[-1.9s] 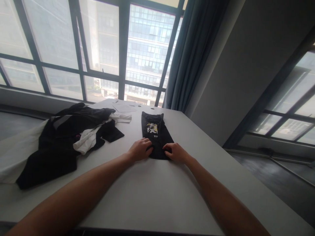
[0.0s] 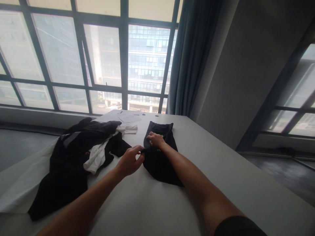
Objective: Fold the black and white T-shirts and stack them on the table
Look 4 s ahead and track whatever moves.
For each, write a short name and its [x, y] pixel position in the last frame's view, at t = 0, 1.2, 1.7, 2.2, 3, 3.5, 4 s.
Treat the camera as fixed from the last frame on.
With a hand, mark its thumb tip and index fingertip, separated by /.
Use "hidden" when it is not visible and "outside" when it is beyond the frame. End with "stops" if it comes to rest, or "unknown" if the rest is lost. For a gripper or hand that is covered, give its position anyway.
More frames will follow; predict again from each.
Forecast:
left hand: [143, 154]/[145, 156] [150, 185]/[155, 170] [147, 168]/[149, 168] [152, 168]/[152, 169] [152, 183]/[156, 167] [149, 162]/[149, 164] [151, 147]/[150, 147]
right hand: [150, 143]/[147, 139] [153, 139]/[153, 136] [162, 138]/[166, 136] [176, 157]/[170, 153] [179, 172]/[173, 169] [177, 162]/[173, 159] [190, 144]/[190, 150]

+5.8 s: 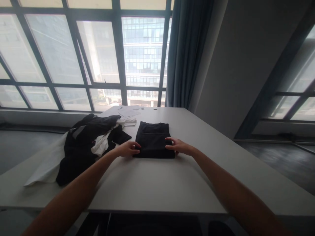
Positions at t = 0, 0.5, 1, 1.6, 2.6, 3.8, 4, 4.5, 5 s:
black T-shirt with yellow and white print: [154, 140] [153, 140] [153, 137] [152, 138] [153, 145] stops
left hand: [140, 152]/[140, 149] [136, 156]/[140, 154] [139, 144]/[139, 143] [139, 146]/[140, 146] [140, 137]/[139, 140] [140, 145]/[144, 140] [152, 156]/[154, 146] [147, 149]/[147, 143] [138, 140]/[136, 134]
right hand: [165, 147]/[165, 139] [170, 158]/[163, 148] [169, 148]/[168, 144] [168, 149]/[167, 144] [167, 143]/[165, 137] [169, 146]/[167, 146] [158, 144]/[157, 139] [155, 147]/[157, 141] [167, 140]/[170, 136]

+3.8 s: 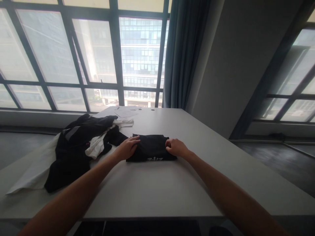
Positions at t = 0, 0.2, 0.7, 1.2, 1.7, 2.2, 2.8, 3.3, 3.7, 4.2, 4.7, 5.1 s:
black T-shirt with yellow and white print: [152, 148] [150, 146] [150, 147] [150, 147] [152, 147] [157, 154] [158, 154] [156, 154] [156, 155] [155, 153] [152, 144] [151, 145]
left hand: [137, 146]/[142, 141] [150, 158]/[152, 148] [145, 151]/[144, 144] [135, 142]/[133, 135] [149, 159]/[152, 152] [153, 164]/[161, 164] [143, 152]/[140, 154] [152, 158]/[152, 149] [144, 150]/[143, 143] [138, 146]/[138, 143] [141, 150]/[144, 148] [134, 149]/[138, 149]
right hand: [167, 147]/[166, 147] [156, 146]/[155, 140] [153, 149]/[155, 142] [165, 141]/[168, 137] [157, 147]/[156, 143] [164, 143]/[164, 137] [172, 149]/[171, 146] [151, 152]/[150, 144] [156, 147]/[157, 142] [153, 166]/[146, 152] [168, 148]/[162, 142] [166, 151]/[161, 147]

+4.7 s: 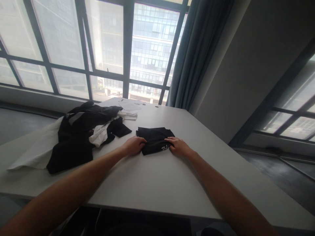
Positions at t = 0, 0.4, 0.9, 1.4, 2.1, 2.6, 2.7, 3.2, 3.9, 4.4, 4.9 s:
black T-shirt with yellow and white print: [156, 140] [154, 141] [157, 142] [156, 143] [156, 143] [157, 142] [157, 142] [160, 139] [195, 136] [196, 137] [200, 134]
left hand: [144, 144]/[147, 143] [137, 143]/[141, 143] [152, 149]/[153, 141] [149, 146]/[147, 139] [143, 140]/[140, 134] [142, 140]/[140, 134] [142, 139]/[140, 134] [141, 139]/[140, 134] [141, 140]/[140, 135] stops
right hand: [171, 146]/[165, 139] [169, 149]/[164, 144] [161, 142]/[158, 135] [162, 141]/[163, 137] [168, 139]/[169, 135] [153, 154]/[149, 145] [153, 153]/[150, 145] [158, 148]/[154, 142] [195, 142]/[195, 138] [178, 142]/[180, 138] [186, 140]/[190, 137]

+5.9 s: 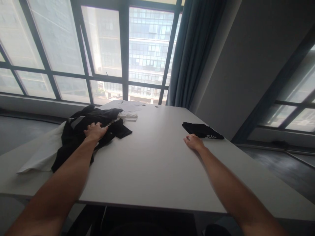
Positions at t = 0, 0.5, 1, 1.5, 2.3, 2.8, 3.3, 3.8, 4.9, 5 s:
black Nike T-shirt: [93, 119] [95, 119] [125, 126] [134, 131] [154, 133] [152, 135] [154, 142] [158, 137] [157, 144] [158, 145]
left hand: [108, 126]/[102, 126] [113, 121]/[111, 116] [156, 153]/[161, 142] [135, 136]/[136, 129] [120, 125]/[118, 124] [115, 121]/[119, 123] [131, 132]/[129, 126] [123, 125]/[124, 124] [137, 131]/[134, 132] [129, 124]/[127, 126]
right hand: [184, 138]/[186, 138] [183, 138]/[185, 135] [160, 147]/[156, 136] [167, 134]/[165, 135] [204, 134]/[203, 130] unknown

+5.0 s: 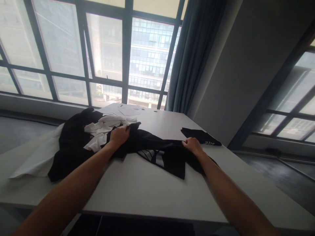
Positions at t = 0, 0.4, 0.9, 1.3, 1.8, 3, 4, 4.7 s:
black Nike T-shirt: [158, 150] [163, 150] [160, 152] [157, 149] [156, 152] [155, 141] [162, 151] [161, 147]
left hand: [129, 128]/[127, 130] [127, 134]/[129, 131] [135, 142]/[142, 141] [129, 124]/[131, 122] [127, 119]/[127, 119] [129, 104]/[126, 105] [140, 134]/[139, 134] [142, 131]/[137, 138]
right hand: [183, 142]/[185, 145] [194, 147]/[196, 146] [159, 134]/[153, 132] [157, 138]/[153, 137] [177, 123]/[177, 121] [177, 113]/[175, 114] [181, 132]/[184, 132] [182, 122]/[185, 121]

